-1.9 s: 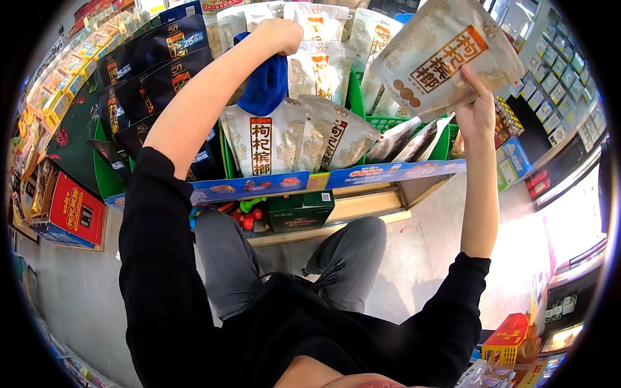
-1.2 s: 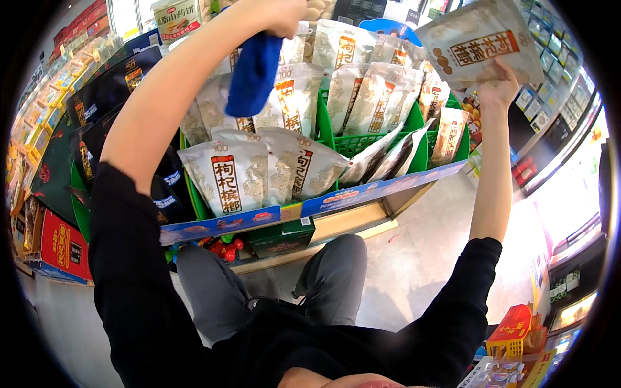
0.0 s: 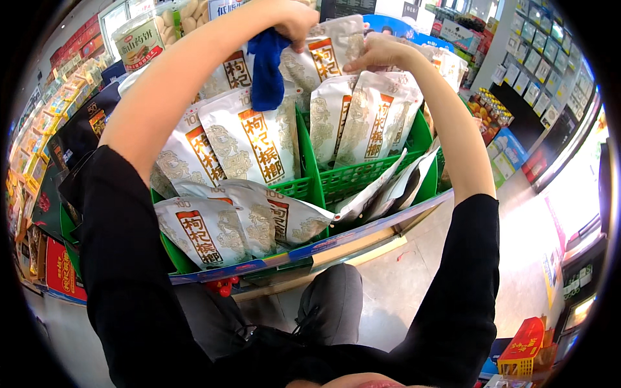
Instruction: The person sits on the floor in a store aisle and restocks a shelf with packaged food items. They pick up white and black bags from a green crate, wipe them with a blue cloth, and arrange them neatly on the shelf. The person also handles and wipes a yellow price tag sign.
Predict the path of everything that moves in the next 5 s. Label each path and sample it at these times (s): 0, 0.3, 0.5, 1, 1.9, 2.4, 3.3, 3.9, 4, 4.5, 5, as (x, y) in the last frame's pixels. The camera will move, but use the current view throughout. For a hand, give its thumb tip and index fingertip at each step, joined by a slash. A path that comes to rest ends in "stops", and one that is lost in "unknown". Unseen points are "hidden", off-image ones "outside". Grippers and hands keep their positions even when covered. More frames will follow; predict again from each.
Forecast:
white snack bag with orange label: (328, 54) (337, 57) (335, 58) (343, 60) (335, 53) (335, 53) (335, 53) (335, 53) (335, 53) (335, 53) hidden
blue cloth: (267, 68) (286, 69) (270, 63) (281, 68) (383, 261) (366, 187) (360, 256) (291, 291) (282, 294) (278, 305) (375, 326)
left hand: (295, 52)/(298, 33) (308, 54)/(312, 33) (292, 49)/(287, 33) (300, 33)/(297, 19) (302, 203)/(282, 170) (286, 168)/(265, 157) (264, 226)/(249, 201) (120, 257)/(84, 245) (114, 234)/(80, 212) (112, 245)/(95, 223) (236, 378)/(246, 384)
right hand: (349, 73)/(363, 69) (363, 72)/(367, 67) (364, 59)/(368, 61) (382, 65)/(381, 63) (385, 267)/(394, 244) (360, 180)/(376, 155) (352, 263)/(368, 265) (295, 286)/(301, 268) (284, 290)/(284, 275) (285, 284)/(274, 286) (359, 320)/(360, 326)

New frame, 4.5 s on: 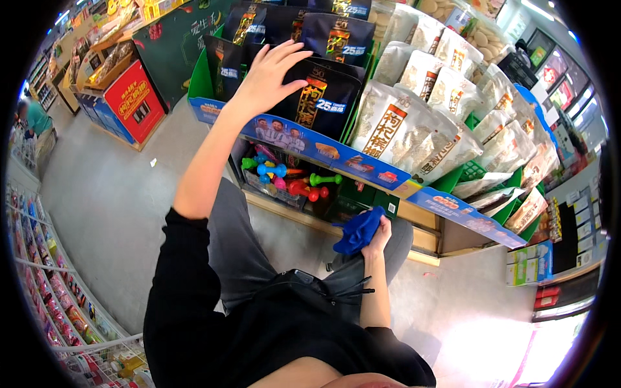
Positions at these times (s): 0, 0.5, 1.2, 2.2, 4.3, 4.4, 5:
blue cloth: (358, 231) (388, 308) hidden (208, 86) (204, 104) stops
black snack bag with gold label: (223, 68) (223, 68) (223, 68) (219, 67) (259, 173) (258, 171) (263, 240)
bunch of black snack bags: (312, 97) (312, 97) (312, 97) (312, 97) (288, 85) (288, 86) (276, 150)
yellow plastic stool: hidden (290, 277) (244, 263) hidden (232, 258) stops
left hand: (298, 82)/(305, 54) (229, 283)/(232, 293) (204, 244)/(202, 247) (213, 45)/(211, 21) (233, 171)/(240, 162) (232, 170)/(240, 160) (259, 204)/(264, 194)
right hand: (382, 216)/(371, 212) (382, 294)/(379, 300) (301, 302)/(298, 309) (212, 98)/(224, 81) (312, 67)/(332, 68) (314, 68)/(333, 70) (319, 193)/(335, 194)

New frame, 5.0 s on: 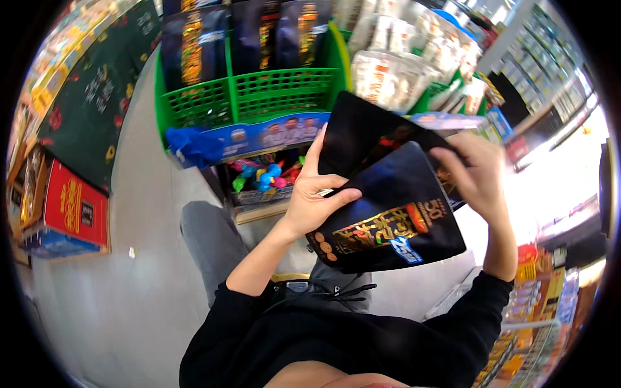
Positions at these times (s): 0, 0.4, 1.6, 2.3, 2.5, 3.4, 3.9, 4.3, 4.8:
black snack bag with gold label: (388, 215) (417, 230) (383, 227) (394, 225) stops
bunch of black snack bags: (378, 136) (418, 172) (381, 211) (383, 227) stops
bunch of black snack bags: (283, 35) (283, 35) (283, 35) (283, 35) (283, 35) outside (105, 93) (107, 216) (133, 238)
left hand: (355, 195)/(352, 185) (402, 205)/(398, 200) (406, 208)/(402, 204) (343, 146)/(345, 135) (315, 79)/(314, 46) outside (71, 81)/(55, 92) (80, 217)/(77, 230) (110, 234)/(107, 249)
right hand: (441, 148)/(448, 144) (463, 186)/(471, 190) (381, 218)/(383, 216) (391, 169)/(388, 168) (364, 153)/(359, 153) outside outside outside outside

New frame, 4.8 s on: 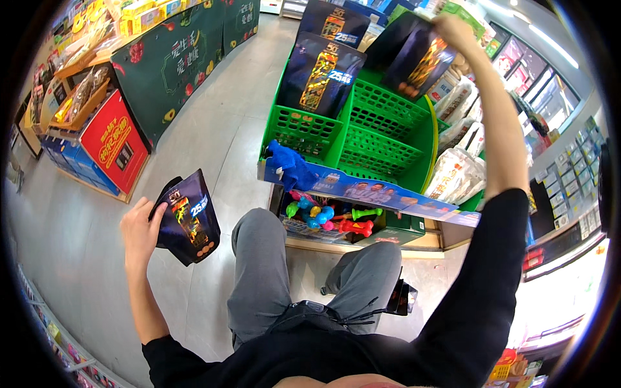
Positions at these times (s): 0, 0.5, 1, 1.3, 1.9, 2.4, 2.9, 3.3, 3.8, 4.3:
bunch of black snack bags: (186, 221) (161, 239) (185, 261) (185, 259) (192, 258) (209, 273) stops
bunch of black snack bags: (415, 58) (214, 141) (200, 256) (203, 255) (203, 254) (210, 262) stops
black snack bag with gold label: (334, 23) (334, 23) (334, 23) (334, 23) (334, 23) (334, 23) (336, 25) (345, 40) (536, 323) (160, 289)
black snack bag with gold label: (320, 76) (320, 76) (320, 76) (320, 76) (320, 76) (320, 76) (320, 76) (308, 83) (289, 118) (167, 295)
left hand: (162, 205)/(150, 216) (145, 226)/(142, 233) (177, 259)/(177, 262) (192, 264)/(189, 261) (185, 263)/(173, 257) (253, 111)/(252, 96) (328, 30)/(331, 1) (339, 16)/(341, 8) (264, 11)/outside (129, 292)/(127, 296)
right hand: (435, 27)/(433, 24) (231, 44)/(237, 38) (199, 242)/(201, 240) (204, 255)/(205, 254) (190, 264)/(191, 257) (320, 164)/(324, 158) (335, 76)/(364, 61) (330, 65)/(340, 78) (337, 44)/(348, 35) (224, 248)/(223, 245)

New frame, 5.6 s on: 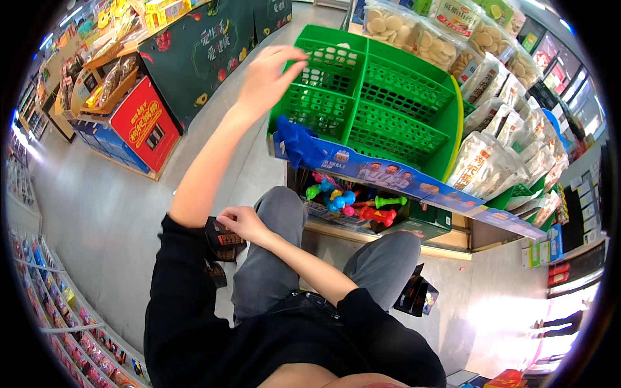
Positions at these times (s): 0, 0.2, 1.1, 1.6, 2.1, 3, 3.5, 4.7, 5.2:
blue cloth: (299, 144) (299, 144) (299, 144) (299, 144) (299, 144) (299, 144) (299, 144) (359, 83) (343, 101)
yellow and red starburst price sign: hidden hidden (362, 16) (359, 155) (256, 186) hidden hidden (267, 98) (319, 137)
yellow plastic stool: hidden hidden hidden (312, 287) (312, 287) (307, 286) (315, 260) hidden hidden
left hand: (300, 67)/(299, 59) (335, 42)/(333, 34) (354, 52)/(358, 44) (330, 165)/(304, 132) (224, 178)/(228, 172) (244, 303)/(249, 304) (253, 269)/(256, 274) (239, 113)/(234, 104) (302, 124)/(317, 108)
right hand: (223, 218)/(224, 220) (263, 196)/(261, 195) (395, 152)/(382, 150) (396, 156)/(391, 166) (322, 131)/(324, 130) (381, 320)/(377, 324) (370, 307)/(367, 311) (389, 90)/(374, 87) (338, 116)/(356, 92)

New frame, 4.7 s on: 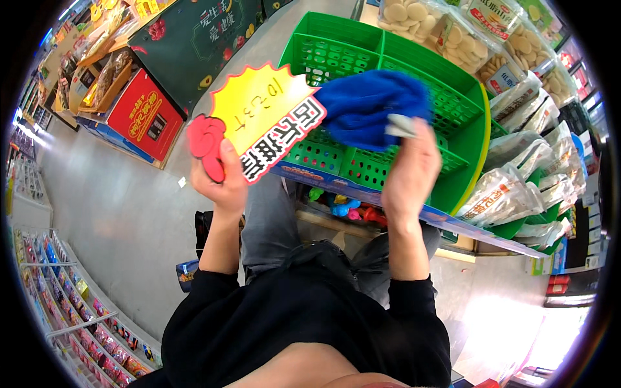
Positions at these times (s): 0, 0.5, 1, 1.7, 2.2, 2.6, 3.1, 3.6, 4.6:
blue cloth: (372, 109) (348, 133) (395, 149) (407, 186) (378, 207) (430, 194) (382, 216) (402, 190) (461, 282)
yellow and red starburst price sign: (257, 121) (318, 168) (361, 167) (358, 158) (339, 191) (397, 227) (338, 208) (344, 190) (502, 213)
left hand: (224, 143)/(218, 130) (299, 154)/(319, 130) (323, 168)/(365, 133) (297, 116)/(373, 99) (297, 188)/(351, 139) (374, 198)/(380, 176) (361, 180)/(384, 174) (365, 168)/(397, 166) (516, 210)/(521, 195)
right hand: (408, 126)/(390, 115) (340, 152)/(365, 125) (387, 158)/(410, 137) (403, 184)/(418, 170) (381, 196)/(394, 186) (453, 211)/(423, 192) (363, 223)/(385, 208) (390, 197)/(418, 189) (470, 282)/(476, 285)

